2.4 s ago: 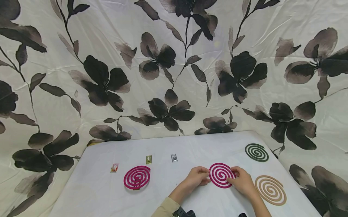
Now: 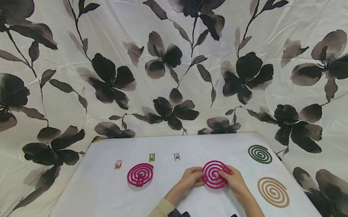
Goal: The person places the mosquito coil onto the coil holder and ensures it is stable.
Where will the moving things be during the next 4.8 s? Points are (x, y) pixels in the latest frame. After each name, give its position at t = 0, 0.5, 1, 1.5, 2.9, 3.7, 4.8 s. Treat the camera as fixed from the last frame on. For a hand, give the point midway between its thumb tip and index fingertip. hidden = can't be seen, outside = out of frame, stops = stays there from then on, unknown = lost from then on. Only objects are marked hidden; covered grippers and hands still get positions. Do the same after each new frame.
magenta mosquito coil: (215, 174) (203, 176) (195, 175) (192, 178) (177, 168) (177, 148) (177, 146)
left hand: (198, 169) (191, 171) (185, 173) (183, 175) (169, 164) (169, 145) (168, 144)
right hand: (213, 167) (201, 169) (195, 170) (191, 170) (175, 163) (174, 144) (175, 143)

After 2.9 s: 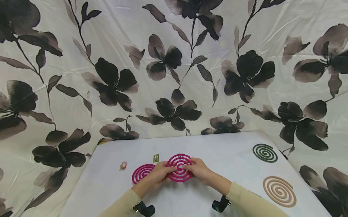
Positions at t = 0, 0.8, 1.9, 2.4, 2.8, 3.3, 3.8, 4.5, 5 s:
magenta mosquito coil: (180, 168) (179, 148) (180, 146) (180, 148) (179, 151) (179, 152) stops
left hand: (172, 164) (172, 145) (171, 144) (172, 147) (172, 149) (171, 151) stops
right hand: (178, 163) (177, 144) (178, 143) (178, 146) (177, 148) (177, 150) stops

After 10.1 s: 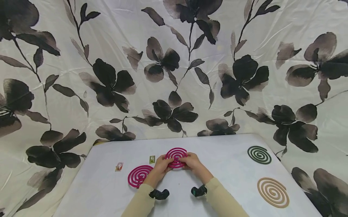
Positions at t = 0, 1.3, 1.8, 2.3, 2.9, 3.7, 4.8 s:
tan mosquito coil: (273, 192) (273, 192) (273, 192) (273, 192) (273, 192) hidden (264, 188)
left hand: (167, 156) (164, 162) (167, 168) (170, 173) (175, 174) (184, 176) (186, 176)
right hand: (176, 156) (180, 162) (185, 168) (199, 171) (228, 171) (252, 179) (244, 182)

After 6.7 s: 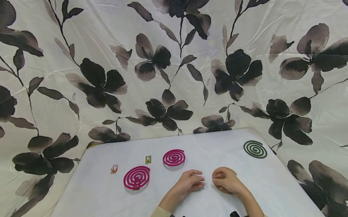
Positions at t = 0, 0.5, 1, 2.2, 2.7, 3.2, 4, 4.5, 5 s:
tan mosquito coil: (226, 180) (225, 180) (226, 180) (220, 179) (218, 176) (208, 176) (191, 179) (182, 180) (174, 180)
left hand: (197, 174) (202, 175) (204, 174) (202, 174) (199, 174) (193, 174) (180, 176) (173, 178) (165, 177)
right hand: (207, 176) (219, 172) (232, 175) (224, 176) (220, 171) (211, 172) (193, 176) (183, 176) (175, 177)

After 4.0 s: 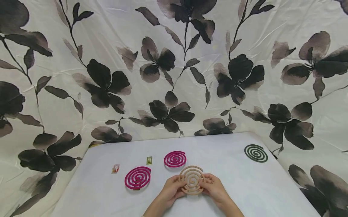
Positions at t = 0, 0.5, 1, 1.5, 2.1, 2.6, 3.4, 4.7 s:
tan mosquito coil: (192, 180) (184, 181) (175, 181) (170, 180) (163, 176) (156, 170) (148, 160) (148, 154)
left hand: (181, 177) (174, 179) (166, 178) (160, 178) (153, 174) (148, 169) (140, 159) (141, 153)
right hand: (194, 177) (184, 177) (176, 178) (169, 178) (162, 174) (155, 169) (145, 159) (145, 154)

